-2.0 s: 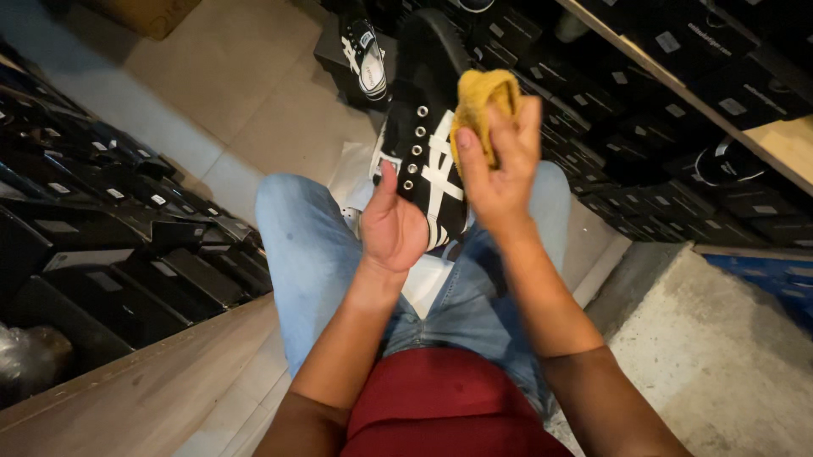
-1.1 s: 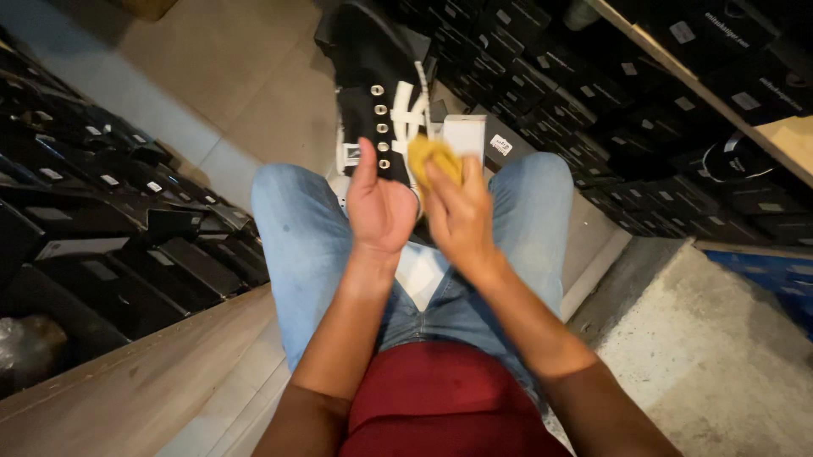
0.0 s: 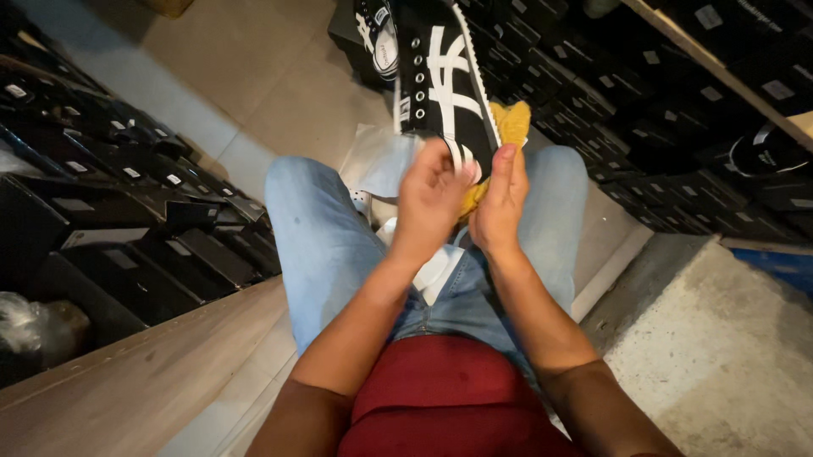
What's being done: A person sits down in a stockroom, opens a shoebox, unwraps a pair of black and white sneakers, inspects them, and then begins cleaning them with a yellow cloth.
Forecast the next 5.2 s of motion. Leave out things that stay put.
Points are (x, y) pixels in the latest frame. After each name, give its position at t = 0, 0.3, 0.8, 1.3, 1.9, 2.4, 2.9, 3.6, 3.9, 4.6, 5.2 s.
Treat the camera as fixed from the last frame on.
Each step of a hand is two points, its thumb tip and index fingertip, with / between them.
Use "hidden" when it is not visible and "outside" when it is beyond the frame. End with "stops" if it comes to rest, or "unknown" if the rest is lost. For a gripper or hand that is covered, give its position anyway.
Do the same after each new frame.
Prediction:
black sneaker with white stripes: (438, 83) (446, 95) (415, 113) (413, 127) (432, 123) (414, 123) (387, 141) (380, 129) (380, 129) (352, 111) (398, 126)
yellow cloth: (506, 137) (490, 171) (468, 159) (464, 156) (493, 116) (459, 138) (449, 169) (473, 190) (488, 172) (444, 172) (457, 148)
left hand: (471, 171)/(452, 173) (449, 145)/(454, 143) (425, 151)/(434, 170) (426, 147)/(431, 180) (465, 161)/(433, 125) (408, 128)/(414, 110) (351, 112)/(365, 97) (271, 105)/(292, 76) (357, 134)/(343, 129) (369, 118)/(313, 102) (403, 128)/(371, 100)
right hand: (510, 155)/(490, 131) (480, 190)/(486, 164) (453, 191)/(458, 187) (450, 185)/(454, 181) (481, 155)/(475, 142) (443, 186)/(454, 168) (454, 204)/(453, 207) (490, 194)/(477, 169) (445, 215)/(480, 173) (429, 211)/(447, 205) (442, 181)/(455, 175)

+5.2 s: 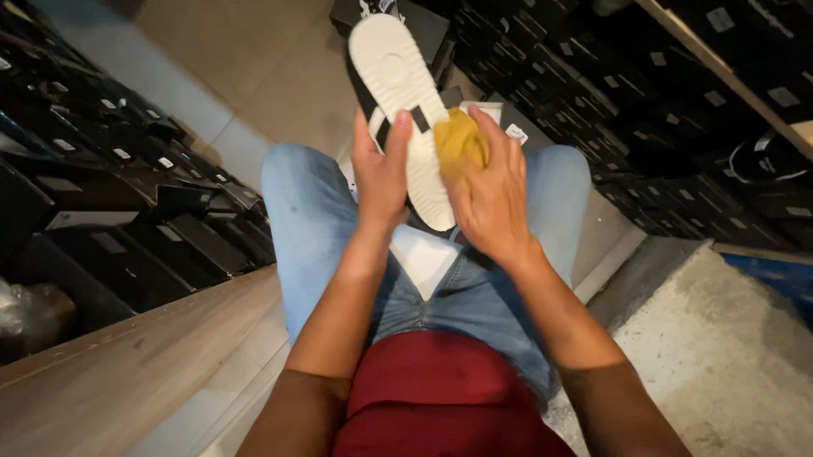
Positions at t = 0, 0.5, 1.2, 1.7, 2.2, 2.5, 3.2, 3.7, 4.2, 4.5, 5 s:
black sneaker with white stripes: (400, 117) (449, 154) (433, 141) (430, 173) (422, 140) (376, 112) (373, 89) (307, 98) (340, 101) (327, 99) (284, 108)
yellow cloth: (460, 142) (498, 98) (484, 102) (416, 119) (493, 100) (418, 136) (430, 146) (431, 168) (448, 161) (452, 149) (415, 178)
left hand: (405, 119)/(373, 89) (458, 153)/(429, 117) (439, 150)/(411, 119) (397, 160)/(400, 141) (402, 132)/(393, 108) (359, 110)/(339, 94) (385, 105)/(349, 98) (256, 113)/(288, 81) (293, 123)/(313, 84) (296, 123)/(312, 84) (259, 144)/(268, 112)
right hand: (444, 175)/(456, 170) (481, 132)/(483, 118) (463, 136)/(468, 109) (400, 164)/(401, 150) (488, 113)/(493, 91) (422, 170)/(409, 173) (400, 178)/(417, 159) (446, 155)/(447, 152) (423, 187)/(440, 163) (411, 192)/(434, 170) (401, 201)/(406, 184)

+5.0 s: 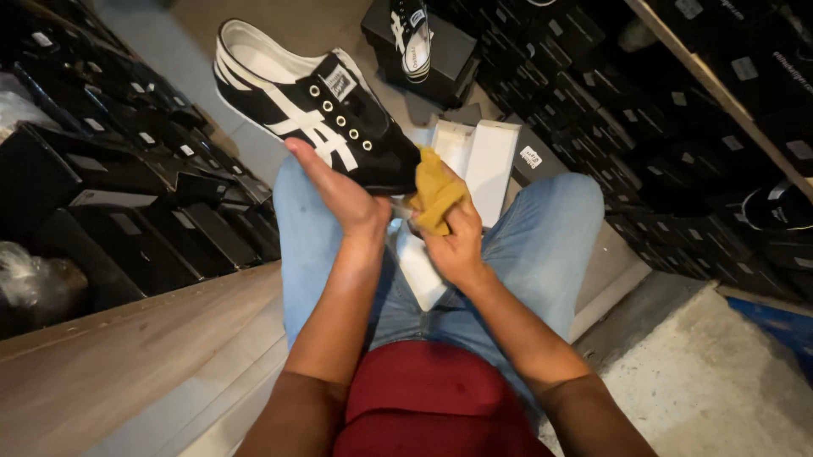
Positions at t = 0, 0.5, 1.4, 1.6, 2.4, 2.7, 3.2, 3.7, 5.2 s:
black sneaker with white stripes: (318, 114) (396, 108) (469, 107) (466, 119) (443, 124) (460, 156) (476, 158) (462, 165) (443, 128)
yellow cloth: (436, 193) (459, 195) (471, 171) (459, 194) (451, 159) (500, 94) (517, 138) (533, 142) (503, 177)
left hand: (291, 146)/(301, 116) (355, 133)/(376, 101) (425, 155)/(430, 112) (425, 155)/(434, 112) (419, 163)/(415, 136) (455, 187)/(444, 149) (457, 177)/(459, 152) (430, 150)/(463, 161) (504, 177)/(447, 144)
right hand: (419, 215)/(426, 198) (422, 219)/(441, 207) (460, 203)/(462, 188) (445, 214)/(464, 190) (442, 189)/(447, 172) (493, 115)/(500, 112) (513, 122)/(499, 135) (551, 105)/(528, 115) (525, 140)/(506, 168)

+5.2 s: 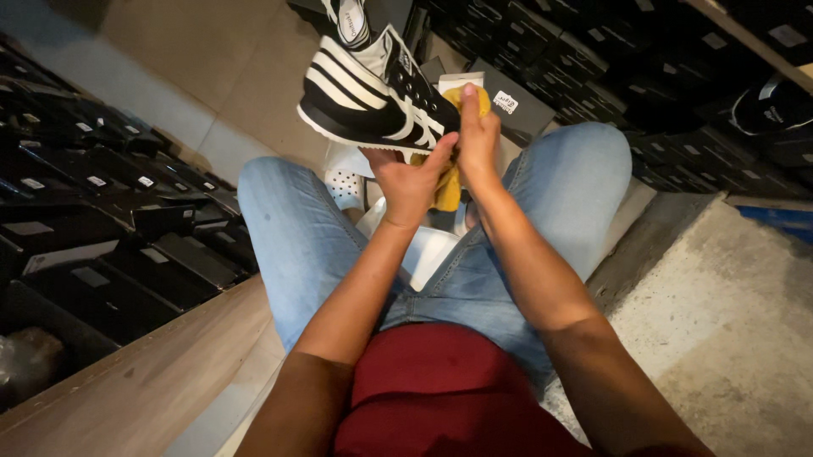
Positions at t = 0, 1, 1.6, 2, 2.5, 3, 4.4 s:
black sneaker with white stripes: (379, 102) (424, 135) (435, 122) (474, 98) (528, 123) (524, 99) (524, 99)
black sneaker with white stripes: (348, 19) (348, 19) (348, 19) (348, 19) (348, 19) (348, 19) (466, 88)
yellow cloth: (457, 140) (515, 68) (552, 87) (660, 131) (610, 126) (585, 124) (407, 96)
left hand: (451, 142)/(383, 120) (410, 204)/(352, 147) (401, 170)/(383, 144) (465, 133)/(431, 111) (540, 127)/(513, 112) (509, 95)/(512, 49) (433, 173)/(421, 158)
right hand: (470, 94)/(459, 128) (497, 68)/(497, 61) (580, 58)/(571, 53) (713, 117)/(698, 110) (662, 105)/(643, 101) (633, 99)/(608, 100) (480, 61)/(450, 66)

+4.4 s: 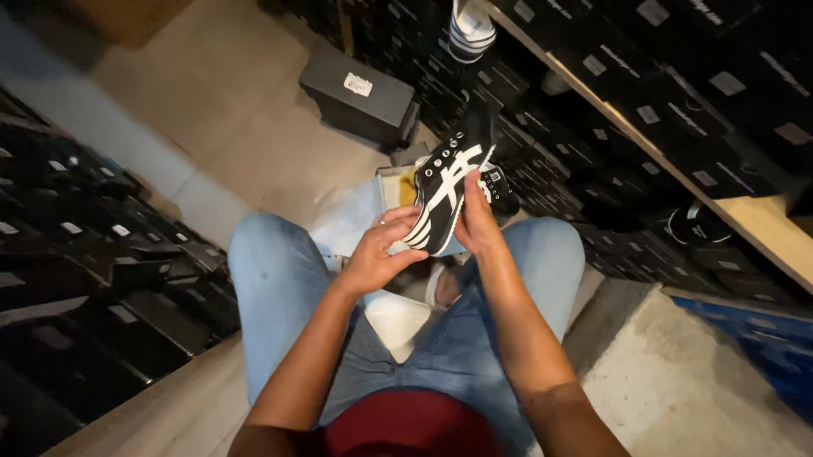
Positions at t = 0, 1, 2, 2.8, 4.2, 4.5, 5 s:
black sneaker with white stripes: (451, 180) (444, 177) (407, 214) (427, 228) (379, 145) (397, 144) (399, 168)
yellow cloth: (408, 188) (411, 176) (505, 196) (504, 164) (442, 244) (454, 245) (453, 274)
left hand: (430, 261)/(420, 246) (435, 224)/(451, 204) (457, 272)/(459, 248) (439, 300)/(438, 304) (337, 203)/(362, 177) (378, 242)/(409, 212) (412, 265)/(404, 309)
right hand: (476, 170)/(447, 167) (470, 231)/(444, 197) (475, 241)/(520, 185) (516, 169)/(498, 163) (435, 262)/(430, 240) (451, 250)/(437, 227) (438, 276)/(427, 257)

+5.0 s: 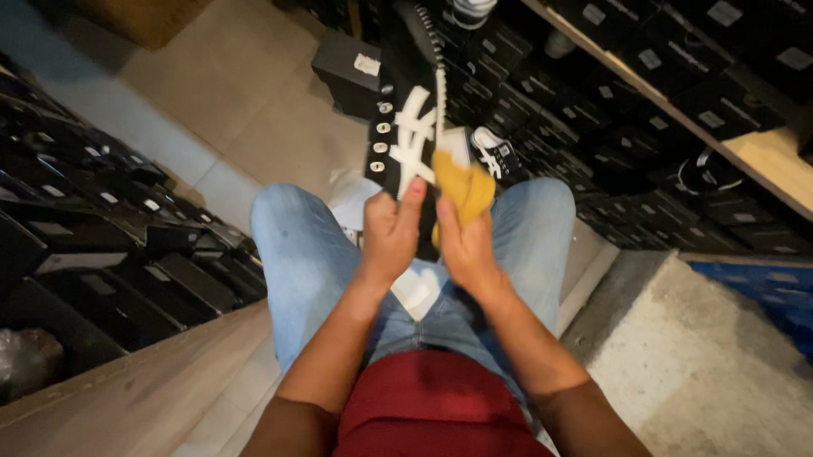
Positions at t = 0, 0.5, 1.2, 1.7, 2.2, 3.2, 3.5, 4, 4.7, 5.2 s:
black sneaker with white stripes: (409, 127) (377, 119) (367, 110) (366, 116) (374, 124) (401, 162) (396, 161) (408, 164) (404, 181) (396, 173)
yellow cloth: (462, 190) (453, 206) (426, 186) (428, 202) (471, 167) (460, 177) (448, 164) (497, 158) (497, 157) (425, 154)
left hand: (424, 184)/(418, 232) (386, 169)/(407, 177) (379, 174)/(410, 179) (366, 177)/(394, 180) (419, 186)/(418, 186) (369, 147)/(403, 141) (362, 145)/(394, 143) (371, 143)/(366, 138) (424, 181)/(418, 238) (377, 173)/(419, 207)
right hand: (448, 191)/(437, 179) (447, 224)/(439, 221) (411, 211)/(434, 155) (410, 225)/(422, 179) (460, 181)/(449, 190) (427, 209)/(443, 171) (432, 210)/(434, 186) (485, 169)/(488, 158) (483, 169)/(482, 159) (427, 200)/(429, 157)

